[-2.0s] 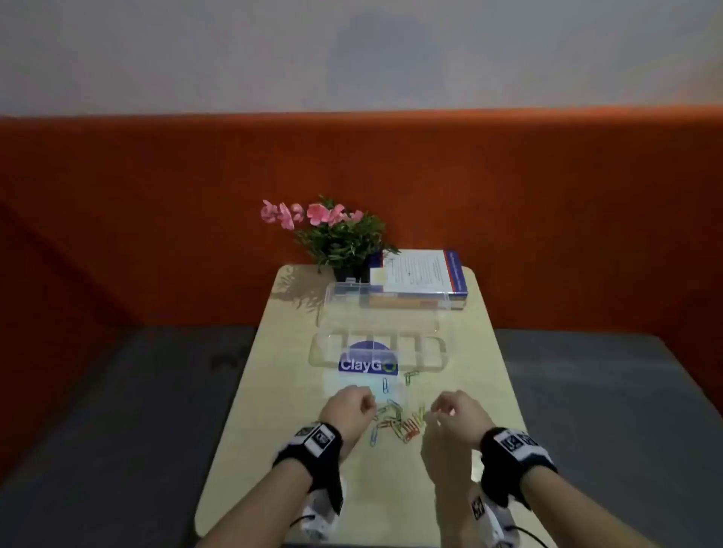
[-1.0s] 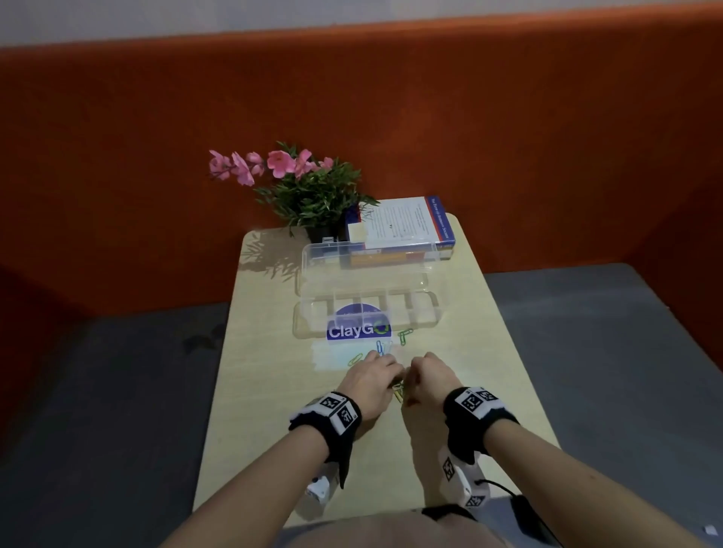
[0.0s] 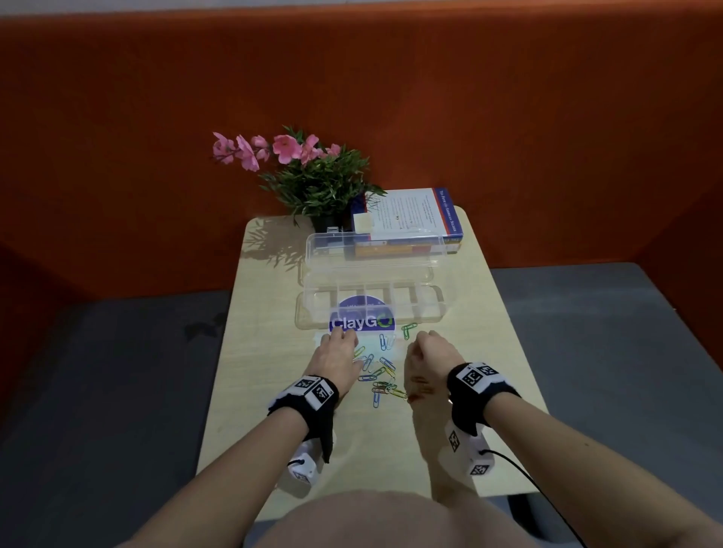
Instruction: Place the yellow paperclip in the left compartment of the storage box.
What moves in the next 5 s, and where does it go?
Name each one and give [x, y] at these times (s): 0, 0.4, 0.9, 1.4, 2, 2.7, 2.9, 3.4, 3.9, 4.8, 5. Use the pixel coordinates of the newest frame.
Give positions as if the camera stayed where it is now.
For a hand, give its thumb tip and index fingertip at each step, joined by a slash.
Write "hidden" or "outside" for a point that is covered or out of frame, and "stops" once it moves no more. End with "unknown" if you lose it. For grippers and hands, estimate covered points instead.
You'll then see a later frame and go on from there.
bunch of yellow paperclips: [411, 365] [401, 364] [399, 372] [397, 380] [441, 362] [435, 368] [433, 370] [454, 367] [437, 361] [323, 282] [323, 295]
small bunch of yellow paperclips: [396, 393] hidden hidden hidden [400, 393] [398, 394] [401, 393] [396, 375] [328, 297] hidden hidden
left hand: [362, 355]/[355, 339] [353, 349]/[357, 348] [349, 345]/[349, 344] [359, 354]/[354, 352] [403, 387]/[401, 386] [393, 393]/[391, 391] [399, 389]/[397, 390] [387, 375]/[391, 376] [330, 298]/[329, 293] [274, 339]/[286, 336] [274, 351]/[288, 349]
right hand: [415, 350]/[418, 352] [400, 356]/[400, 363] [387, 367]/[395, 366] [401, 371]/[406, 375] [443, 357]/[434, 354] [431, 380]/[429, 376] [438, 367]/[444, 368] [445, 361]/[448, 365] [425, 360]/[421, 354] [324, 279]/[319, 288] [310, 293]/[319, 289]

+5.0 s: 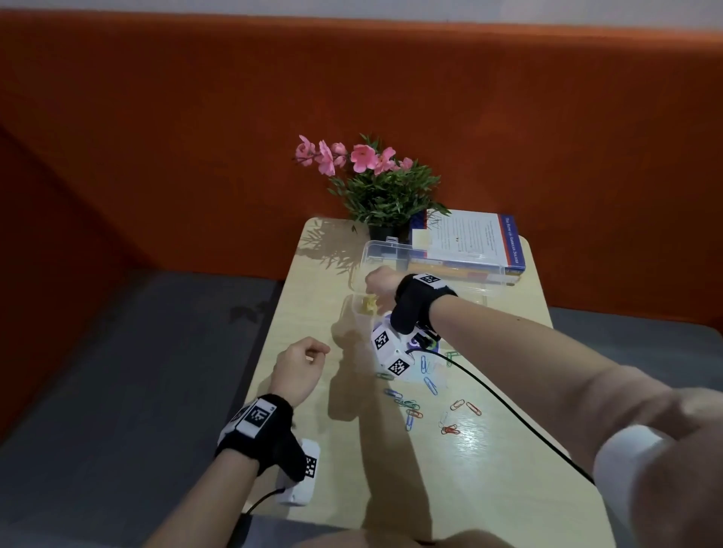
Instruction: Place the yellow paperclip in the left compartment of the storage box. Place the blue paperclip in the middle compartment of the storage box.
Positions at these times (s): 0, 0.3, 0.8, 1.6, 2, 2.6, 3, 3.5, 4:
bunch of blue paperclips: [428, 377] hidden hidden hidden hidden [451, 389] [458, 391] [467, 394] [476, 402]
bunch of blue paperclips: [395, 366] [395, 366] [397, 366] [402, 367] [386, 368] [396, 392] [379, 386] [410, 413] hidden
left hand: [317, 353]/[330, 354] [363, 364]/[370, 363] [390, 361]/[399, 356] [403, 365]/[397, 361] [387, 368]/[385, 369] [397, 391]/[395, 383] [378, 387]/[376, 383] [407, 419]/[406, 413] [382, 407]/[384, 393]
right hand: [360, 303]/[368, 299] [394, 299]/[374, 300] [418, 359]/[416, 361] [449, 382]/[449, 378] [445, 368]/[449, 370] [445, 373]/[451, 387] [435, 385]/[433, 390] [465, 385]/[460, 386] [468, 388]/[460, 393]

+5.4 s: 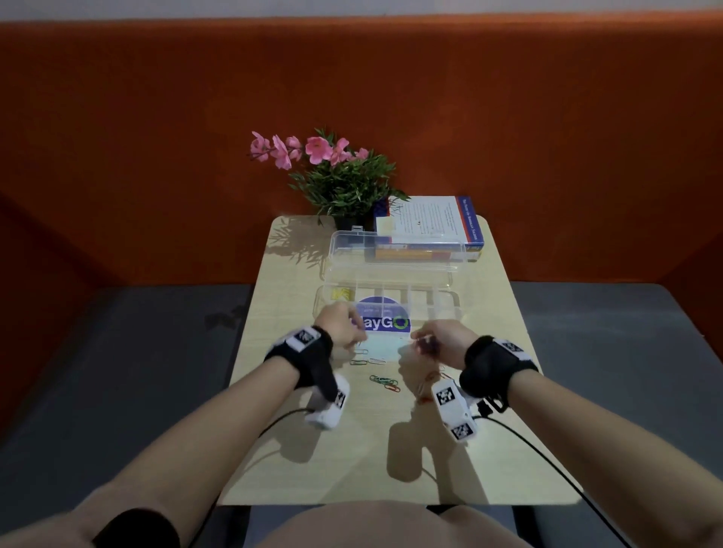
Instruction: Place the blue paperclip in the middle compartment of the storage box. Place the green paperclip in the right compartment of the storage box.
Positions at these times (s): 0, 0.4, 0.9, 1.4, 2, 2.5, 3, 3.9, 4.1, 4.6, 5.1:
bunch of blue paperclips: [427, 343] [392, 283] [368, 295] stops
bunch of blue paperclips: [361, 329] [367, 288] hidden hidden hidden hidden hidden hidden hidden hidden hidden
bunch of white paperclips: [371, 357] hidden hidden hidden hidden [359, 338] hidden hidden hidden [356, 346] [351, 351]
left hand: [364, 335]/[362, 330] [367, 287]/[372, 288] [359, 279]/[369, 278] [376, 357]/[381, 350] [376, 354]/[384, 352] [354, 329]/[355, 345] [362, 355]/[358, 345] [361, 352]/[356, 352] [362, 352]/[357, 356] [357, 340]/[356, 340] [355, 345]/[355, 342]
right hand: [422, 337]/[417, 341] [395, 276]/[391, 270] [396, 282]/[379, 277] [437, 362]/[438, 365] [435, 364]/[441, 362] [429, 363]/[424, 355] [426, 385]/[420, 378] [421, 391]/[418, 393] [414, 391]/[420, 396] [408, 358]/[401, 359] [389, 375]/[395, 378]

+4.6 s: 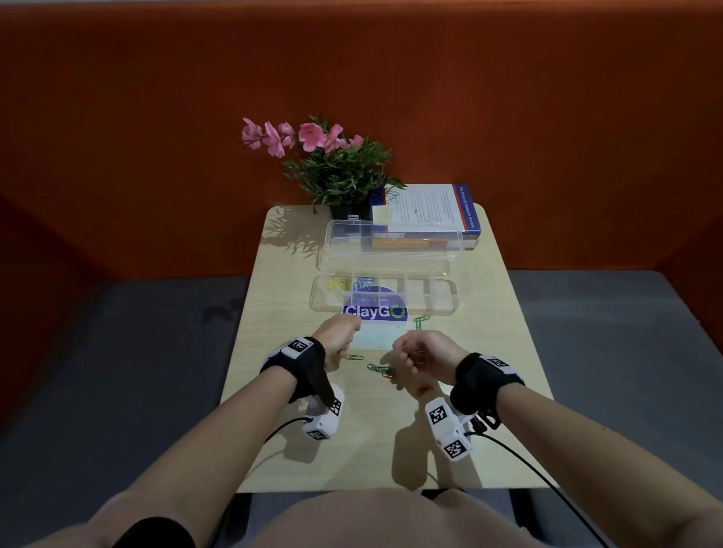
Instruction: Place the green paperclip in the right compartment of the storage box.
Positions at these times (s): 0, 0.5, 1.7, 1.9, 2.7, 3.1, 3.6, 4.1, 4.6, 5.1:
bunch of white paperclips: [352, 336] [348, 340] [378, 276] [381, 280] [390, 294] stops
bunch of green paperclips: [421, 322] [421, 322] hidden hidden [420, 323] [420, 329] [419, 337] [380, 364] hidden hidden
small bunch of green paperclips: [355, 357] [355, 357] hidden hidden [358, 359] [358, 358] [358, 357] [357, 355] [356, 341] [355, 326]
left hand: [354, 330]/[353, 330] [352, 334]/[351, 331] [376, 250]/[382, 264] [356, 264]/[367, 270] [348, 354]/[357, 352] [348, 352]/[357, 352] [352, 357]/[359, 357] [345, 352]/[357, 348] [346, 350]/[356, 348] [342, 355]/[356, 354]
right hand: [405, 346]/[398, 347] [386, 364]/[392, 366] [430, 279]/[418, 271] [404, 259]/[402, 260] [420, 328]/[414, 320] [422, 330]/[420, 327] [419, 339]/[412, 338] [388, 365]/[385, 358] [390, 358]/[397, 361] [376, 356]/[381, 363]

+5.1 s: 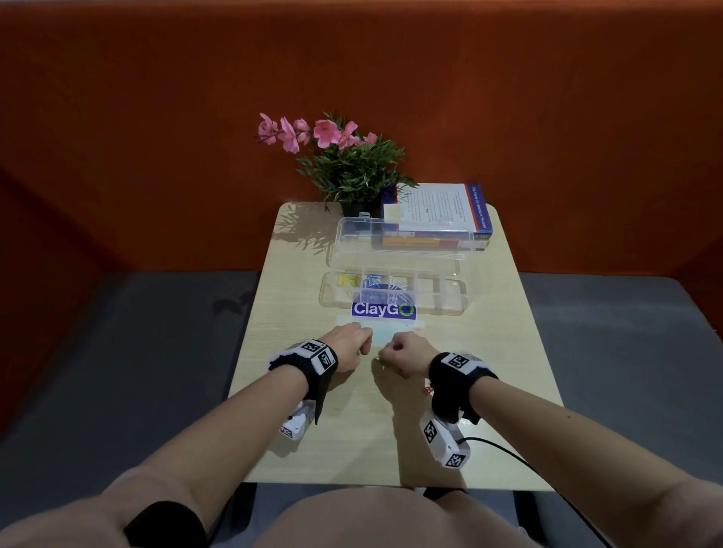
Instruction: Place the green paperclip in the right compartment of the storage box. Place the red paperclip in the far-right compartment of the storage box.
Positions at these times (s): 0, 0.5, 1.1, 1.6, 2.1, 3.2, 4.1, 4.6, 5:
bunch of green paperclips: hidden hidden [438, 347] [452, 326] [431, 289] stops
small bunch of green paperclips: [363, 322] [363, 307] [403, 352] [402, 352] [423, 279] hidden hidden hidden hidden
bunch of red paperclips: [431, 388] [431, 388] [431, 388] [431, 388] [431, 388] [431, 388] [433, 384] [435, 389] [431, 343]
small bunch of red paperclips: [442, 362] [442, 362] [442, 362] [442, 362] [442, 362] [434, 357] [447, 356] [455, 356] [483, 283]
left hand: [350, 351]/[364, 350] [355, 317]/[366, 309] [398, 352]/[400, 339] [399, 352]/[392, 353] [422, 270]/[421, 280] [400, 381]/[399, 369] [429, 386]/[433, 370] [426, 390]/[429, 384] [423, 351]/[422, 345]
right hand: [384, 353]/[388, 360] [387, 359]/[386, 360] [443, 351]/[451, 339] [446, 316]/[441, 312] [459, 276]/[449, 267] [431, 361]/[434, 355] [445, 369]/[448, 366] [456, 363]/[456, 358] [487, 280]/[474, 275]

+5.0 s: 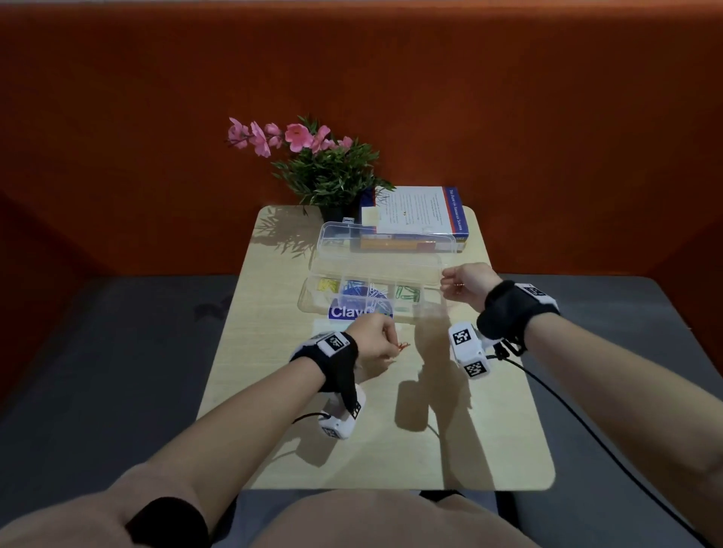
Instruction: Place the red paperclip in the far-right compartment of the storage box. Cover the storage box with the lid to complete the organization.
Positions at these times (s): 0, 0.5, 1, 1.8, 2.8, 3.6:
clear plastic storage box with hinged lid: [380, 272] [380, 272] [380, 272] [387, 258] [389, 292] [390, 290]
bunch of red paperclips: [402, 346] [437, 282] [437, 284] [437, 284] [437, 284] hidden
small bunch of red paperclips: [455, 285] [433, 298] hidden hidden hidden hidden
left hand: [396, 354]/[394, 347] [443, 290]/[436, 289] [421, 285]/[426, 283] [319, 234]/[332, 238] [344, 307]/[344, 257] [358, 294]/[350, 245]
right hand: [459, 283]/[446, 277] [492, 290]/[475, 281] [473, 276]/[459, 268] [462, 226]/[448, 234] [443, 308]/[439, 267] [431, 307]/[436, 266]

